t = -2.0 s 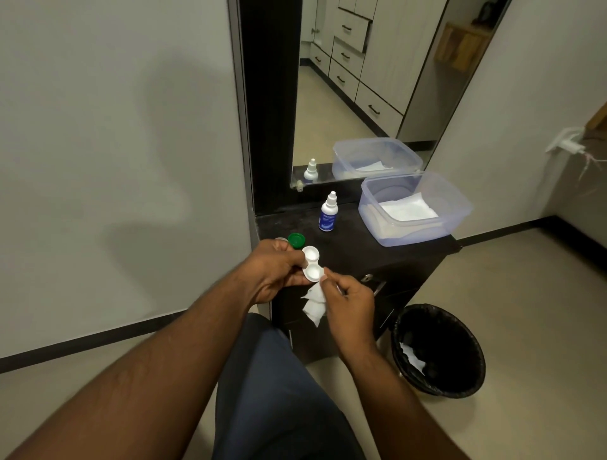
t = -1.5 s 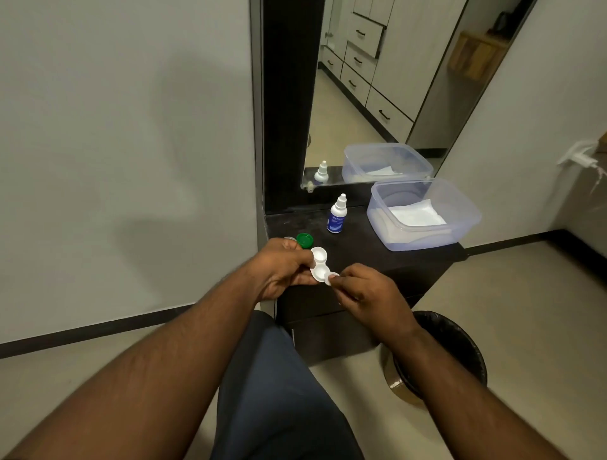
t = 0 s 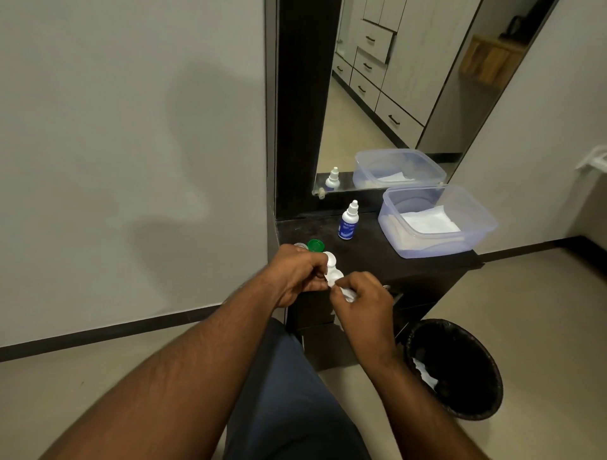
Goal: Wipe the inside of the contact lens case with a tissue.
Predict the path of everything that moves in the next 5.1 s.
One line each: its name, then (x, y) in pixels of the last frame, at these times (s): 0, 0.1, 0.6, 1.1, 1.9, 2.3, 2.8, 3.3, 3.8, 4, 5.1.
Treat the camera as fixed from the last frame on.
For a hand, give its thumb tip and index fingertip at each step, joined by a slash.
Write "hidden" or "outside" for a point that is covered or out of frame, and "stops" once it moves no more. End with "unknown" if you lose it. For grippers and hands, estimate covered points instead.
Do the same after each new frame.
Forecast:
crumpled white tissue: (347, 294) (340, 288) (331, 289) (343, 276) hidden hidden (359, 279) (346, 310) (365, 297) (345, 302) (348, 288)
left hand: (325, 273)/(327, 268) (324, 274)/(327, 268) (326, 274)/(327, 268) (332, 277)/(334, 272) (332, 274)/(333, 270) (331, 274)/(330, 270) (331, 273)/(331, 272) (331, 274)/(329, 270) (330, 276)/(329, 274) (332, 272)/(334, 274) (324, 256)/(331, 262)
right hand: (336, 289)/(337, 290) (329, 282)/(331, 282) (326, 292)/(328, 291) (346, 279)/(341, 271) (335, 293)/(328, 284) (338, 299)/(332, 288) (364, 284)/(357, 277) (352, 285)/(351, 278) (372, 277)/(373, 269) (347, 278)/(346, 270) (342, 271)/(340, 259)

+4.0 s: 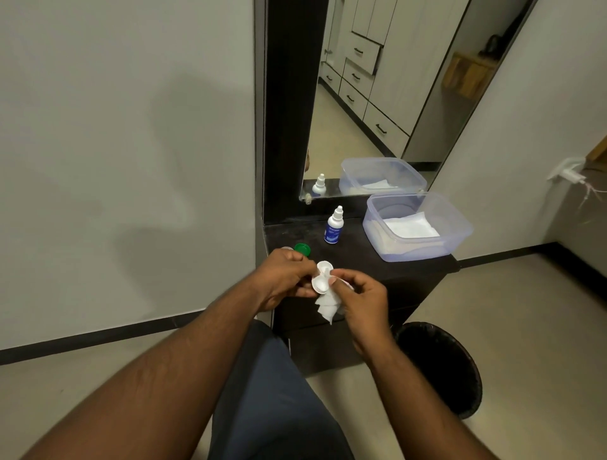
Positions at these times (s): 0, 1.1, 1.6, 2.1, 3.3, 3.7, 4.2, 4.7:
white contact lens case: (322, 277) (315, 267) (318, 277) (318, 280) (319, 280) (320, 281) (321, 287) (324, 269)
crumpled white tissue: (329, 303) (332, 289) (325, 269) (338, 277) (328, 269) (328, 268) (332, 283) (343, 273)
left hand: (318, 274)/(320, 276) (309, 258)/(316, 264) (316, 270)/(322, 277) (321, 269)/(323, 278) (317, 270)/(323, 277) (317, 274)/(322, 282) (319, 279)/(323, 287) (334, 286)/(331, 262)
right hand: (331, 280)/(330, 272) (326, 273)/(325, 261) (329, 270)/(321, 261) (330, 260)/(327, 253) (325, 294)/(324, 267) (327, 283)/(324, 268) (329, 287)/(324, 276) (333, 277)/(331, 264)

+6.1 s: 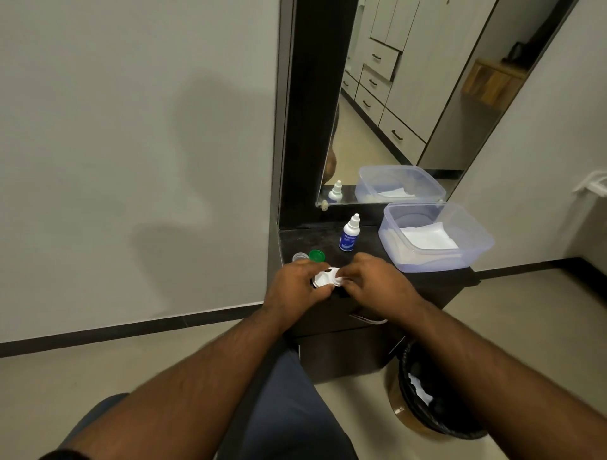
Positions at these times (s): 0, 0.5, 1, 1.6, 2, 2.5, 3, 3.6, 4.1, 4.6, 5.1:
crumpled white tissue: (337, 278) (345, 282) (341, 287) (342, 282) (360, 294) (342, 283) (343, 296) (345, 296) (339, 285) (341, 282) (352, 294)
left hand: (332, 284)/(329, 262) (329, 277)/(329, 279) stops
right hand: (341, 279)/(334, 273) (344, 283)/(338, 276) (341, 289)/(335, 281) (354, 294)/(346, 283) (356, 288)/(345, 276) (356, 304)/(338, 282) (341, 290)/(332, 284) (336, 283)/(332, 274) (352, 288)/(332, 278) (346, 298)/(337, 280) (345, 284)/(333, 283)

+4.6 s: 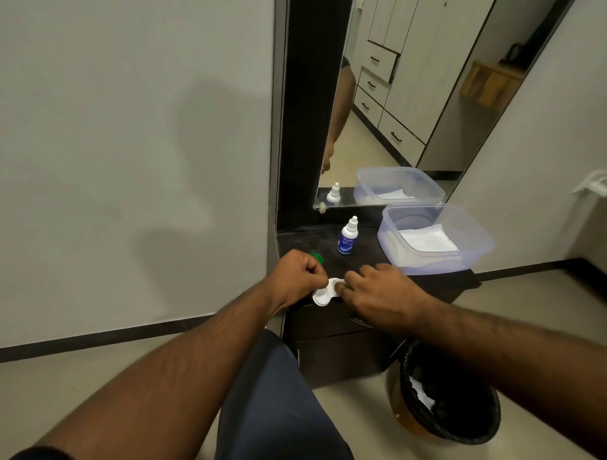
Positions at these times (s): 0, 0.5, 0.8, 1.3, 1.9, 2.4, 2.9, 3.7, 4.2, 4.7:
crumpled white tissue: (339, 285) (349, 297) (345, 286) (338, 288) (338, 284) (340, 284) (342, 283) (336, 326) (340, 319) (344, 311)
right hand: (344, 302)/(334, 284) (343, 287)/(330, 287) (353, 282)/(338, 287) (349, 300)/(330, 282) (345, 296)/(335, 281) (347, 277)/(333, 278) (350, 277)/(335, 282) (334, 313)/(335, 297) (335, 308)/(332, 296) (334, 294)/(334, 289)

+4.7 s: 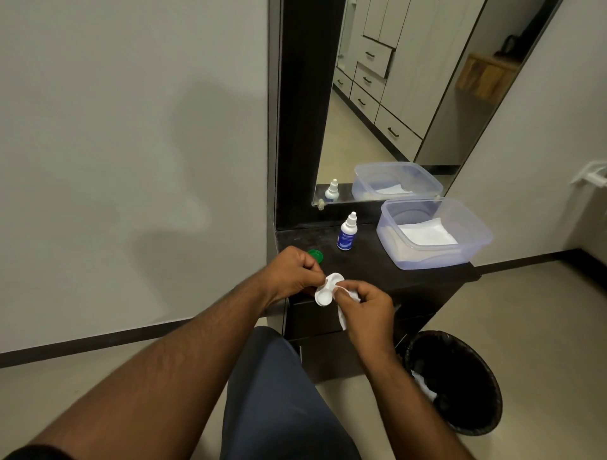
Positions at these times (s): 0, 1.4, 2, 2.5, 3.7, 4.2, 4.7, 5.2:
white contact lens case: (329, 289) (325, 294) (330, 291) (341, 273) (337, 282) stops
crumpled white tissue: (345, 306) (335, 290) (368, 279) (353, 298) (362, 265) (356, 292) (337, 287) (335, 291)
left hand: (321, 283)/(323, 286) (321, 284)/(325, 286) (320, 283)/(326, 283) (332, 269)/(334, 270) (331, 283)/(333, 277) (329, 280)/(328, 279) (327, 285)/(327, 282) (328, 285)/(328, 282)
right hand: (335, 290)/(335, 285) (334, 288)/(318, 278) (368, 279)/(362, 273) (351, 281)/(353, 273) (356, 258)/(359, 244) (349, 287)/(347, 275) (339, 288)/(337, 283) (335, 293)/(332, 288)

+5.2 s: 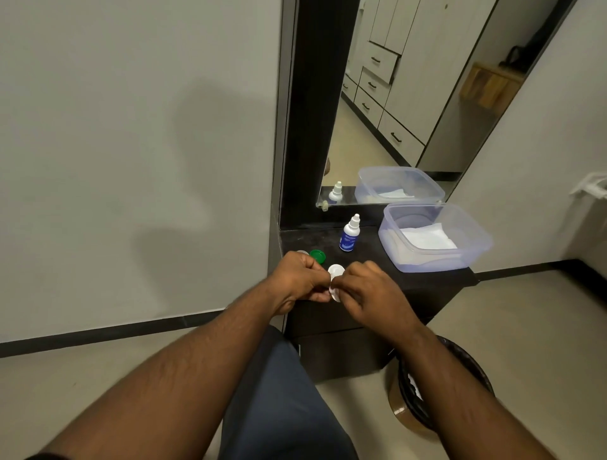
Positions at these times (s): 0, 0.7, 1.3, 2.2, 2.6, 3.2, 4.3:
crumpled white tissue: (337, 290) (338, 289) (341, 287) (349, 288) (350, 288) (351, 292) (348, 298)
right hand: (337, 292)/(334, 287) (341, 295)/(337, 289) (343, 284)/(335, 280) (352, 290)/(346, 287) (354, 294)/(350, 288) (352, 301)/(350, 295) (347, 299)/(344, 295)

